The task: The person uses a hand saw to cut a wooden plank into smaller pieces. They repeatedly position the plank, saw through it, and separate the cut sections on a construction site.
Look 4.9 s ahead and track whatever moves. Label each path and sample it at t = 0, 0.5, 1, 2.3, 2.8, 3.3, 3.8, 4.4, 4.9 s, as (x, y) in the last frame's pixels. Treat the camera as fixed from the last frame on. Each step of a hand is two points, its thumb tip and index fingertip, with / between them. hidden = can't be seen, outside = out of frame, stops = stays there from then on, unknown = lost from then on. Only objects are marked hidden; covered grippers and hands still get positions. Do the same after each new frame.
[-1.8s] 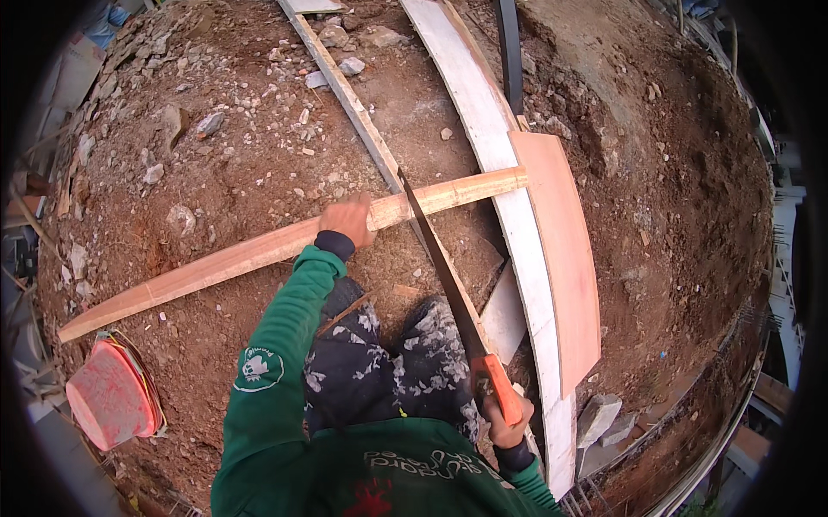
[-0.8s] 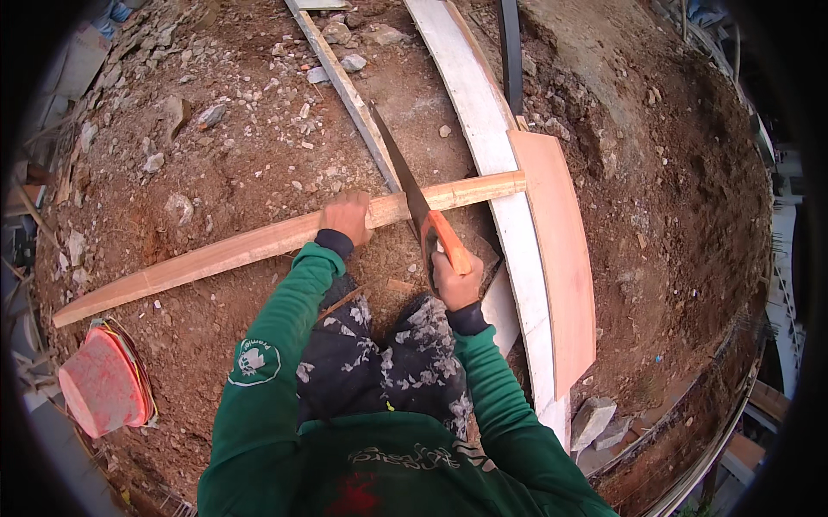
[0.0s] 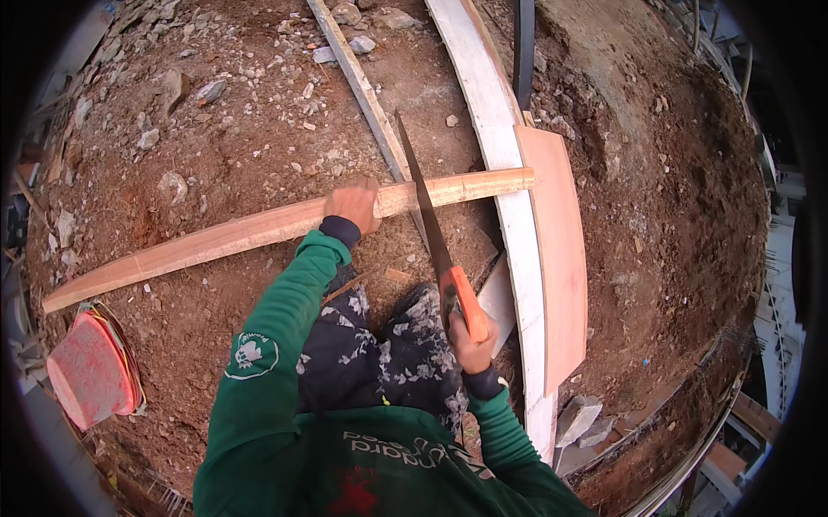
hand saw with orange handle: (437, 246) (432, 194) (431, 199) (437, 196) (442, 239) (452, 303) (463, 295) (445, 198) (445, 258)
long wooden plank: (287, 222) (291, 218) (290, 214) (292, 209) (274, 210) (268, 227) (281, 218) (292, 225) (273, 215)
right hand: (456, 313)/(458, 304) (442, 243)/(445, 252) (443, 256)/(445, 265) (447, 258)/(449, 265) (462, 325)/(464, 309) (472, 380)/(474, 357) (482, 386)/(482, 367) (460, 272)/(460, 272) (464, 340)/(464, 336)

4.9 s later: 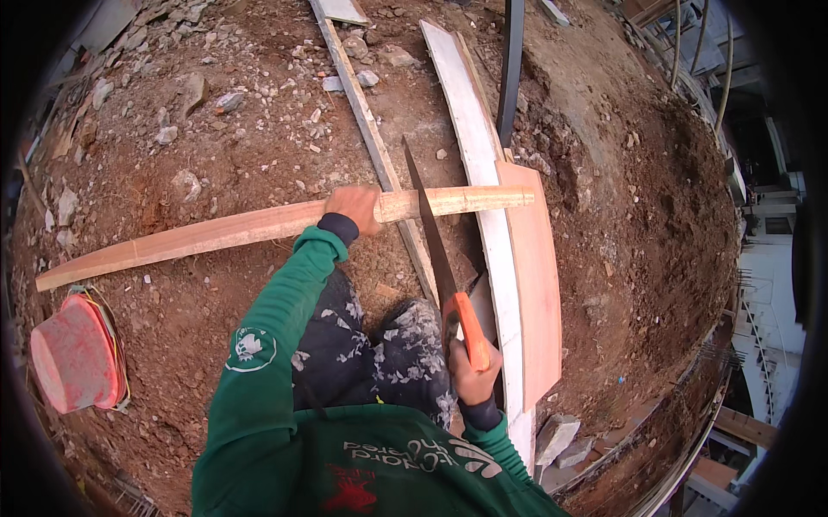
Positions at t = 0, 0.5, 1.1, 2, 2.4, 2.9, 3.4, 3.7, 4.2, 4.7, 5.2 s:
hand saw with orange handle: (442, 269) (455, 317) (457, 224) (437, 194) (446, 236) (443, 243) (441, 270) (447, 225) (441, 270) (451, 317) (464, 302)
long wooden plank: (285, 221) (284, 228) (305, 240) (273, 230) (295, 226) (293, 229) (287, 218) (304, 229) (285, 223) (281, 223) (295, 221)
left hand: (370, 225)/(366, 202) (378, 229)/(373, 205) (397, 249)/(394, 223) (387, 240)/(382, 214) (386, 227)/(381, 208) (375, 231)/(381, 208) (366, 218)/(367, 197) (384, 234)/(386, 214) (368, 222)/(367, 202) (367, 220)/(364, 200) (379, 226)/(380, 201)
right hand: (457, 340)/(457, 338) (475, 393)/(478, 370) (461, 288)/(460, 289) (450, 267)/(447, 268) (461, 309)/(460, 314) (458, 310)/(458, 318) (453, 342)/(454, 337) (456, 293)/(459, 299) (455, 348)/(453, 339) (468, 394)/(472, 368) (482, 383)/(483, 363)

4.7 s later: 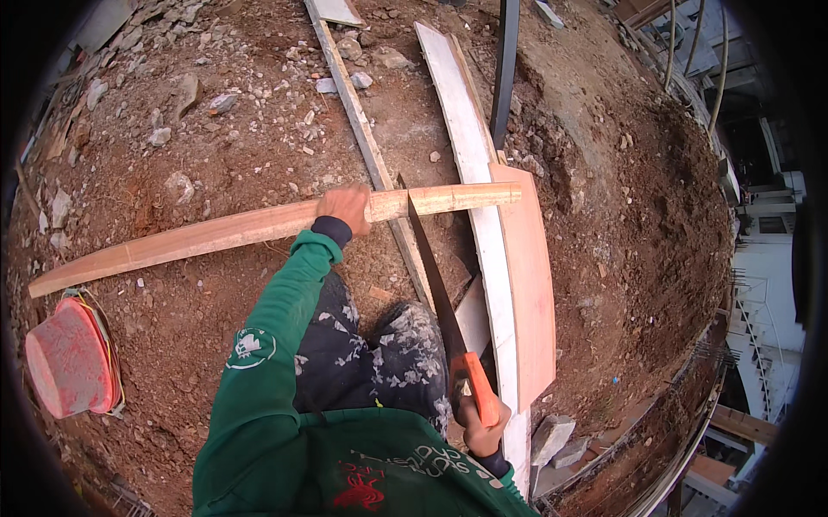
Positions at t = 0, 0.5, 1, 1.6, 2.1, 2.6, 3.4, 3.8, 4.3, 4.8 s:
hand saw with orange handle: (448, 317) (460, 301) (446, 245) (435, 287) (453, 318) (448, 291) (462, 310) (448, 283) (522, 293) (504, 294)
long wooden plank: (278, 222) (291, 220) (299, 234) (279, 224) (283, 218) (300, 232) (291, 212) (282, 218) (237, 245) (201, 253)
left hand: (364, 220)/(361, 199) (376, 226)/(377, 200) (377, 226)/(383, 206) (355, 221)/(356, 200) (354, 212)/(359, 193) (370, 235)/(375, 213) (364, 210)/(368, 191) (362, 218)/(358, 195) (370, 248)/(370, 224) (340, 273)/(329, 229)
right hand: (466, 393)/(469, 367) (480, 382)/(480, 362) (464, 311)/(464, 315) (455, 358)/(454, 359) (475, 394)/(475, 373) (463, 363)/(460, 353) (477, 396)/(477, 389) (459, 351)/(457, 343) (488, 348)/(492, 354) (468, 264)/(483, 225)

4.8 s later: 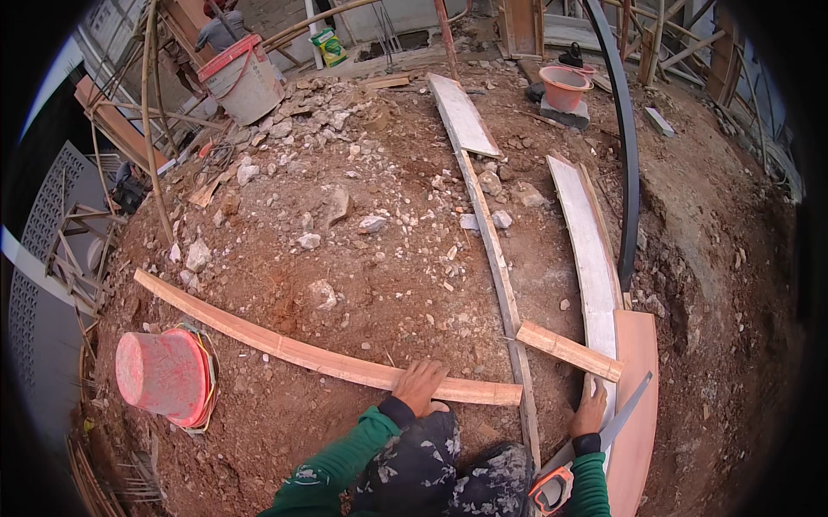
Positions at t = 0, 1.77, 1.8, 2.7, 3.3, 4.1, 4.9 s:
long wooden plank: (321, 361) (345, 371) (365, 365) (376, 366) (341, 356) (361, 368) (403, 367)
short wooden offcut: (569, 352) (489, 376) (489, 374) (488, 362) (497, 369) (514, 333) (511, 272)
left hand: (448, 410)/(446, 369) (403, 367)/(391, 358) (402, 364)/(390, 357) (400, 352)/(389, 356) (423, 368)/(405, 363) (435, 384)/(411, 364) (468, 382)/(441, 370)
right hand: (570, 413)/(590, 376) (483, 391)/(483, 362) (481, 390)/(482, 360) (477, 383)/(478, 350) (488, 390)/(491, 353) (503, 355)/(509, 314) (524, 502)/(536, 492)

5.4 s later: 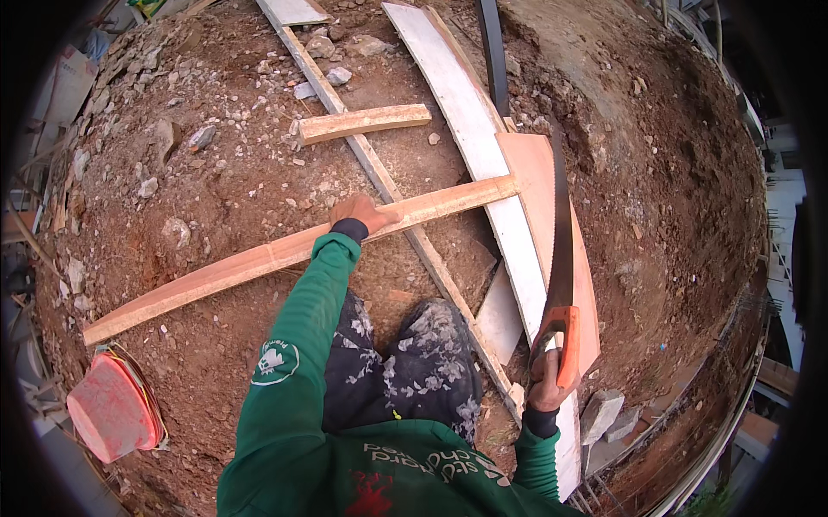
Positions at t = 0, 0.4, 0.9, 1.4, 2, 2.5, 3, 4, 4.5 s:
hand saw with orange handle: (560, 278) (438, 265) (424, 233) (432, 260) (424, 226) (422, 224) (436, 275) (514, 241) (516, 269)
long wooden plank: (298, 247) (298, 250) (298, 245) (298, 250) (300, 245) (300, 240) (293, 244) (287, 257) (274, 250)
left hand: (399, 218)/(364, 210) (400, 219)/(367, 209) (402, 214)/(367, 214) (399, 215)/(365, 210) (364, 246)/(361, 209) (358, 236)/(357, 212) (353, 229)/(348, 208) (390, 245)/(368, 212) (355, 228)/(331, 205)
right hand: (547, 355)/(555, 335) (463, 342)/(466, 324) (440, 304)/(442, 308) (455, 340)/(456, 326) (434, 292)/(433, 291) (436, 299)/(438, 297) (461, 352)/(460, 334) (510, 318)/(511, 316) (494, 323)/(518, 294)

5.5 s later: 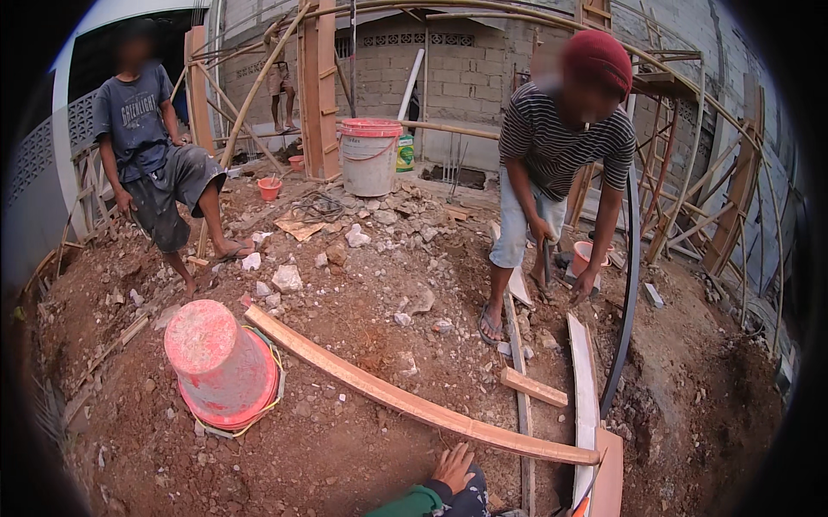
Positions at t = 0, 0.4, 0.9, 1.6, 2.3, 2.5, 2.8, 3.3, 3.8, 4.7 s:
hand saw with orange handle: (593, 485) (590, 485) (579, 490) (590, 486) (547, 488) (549, 496) (550, 493) (548, 497) (546, 488) (545, 460)
long wooden plank: (408, 403) (408, 403) (408, 403) (431, 426) (428, 431) (430, 432) (429, 435) (429, 436) (428, 434) (423, 429)
left hand: (472, 473)/(470, 451) (476, 488)/(465, 469) (476, 492)/(474, 475) (509, 461)/(509, 425) (498, 453)/(498, 435) (499, 452)/(500, 436) (500, 453)/(500, 437) (499, 453)/(498, 439) (502, 457)/(497, 437) (506, 451)/(497, 433)
right hand: (567, 508)/(586, 497) (559, 511)/(579, 500) (556, 516)/outside outside outside outside outside outside outside (546, 499)/(546, 496)

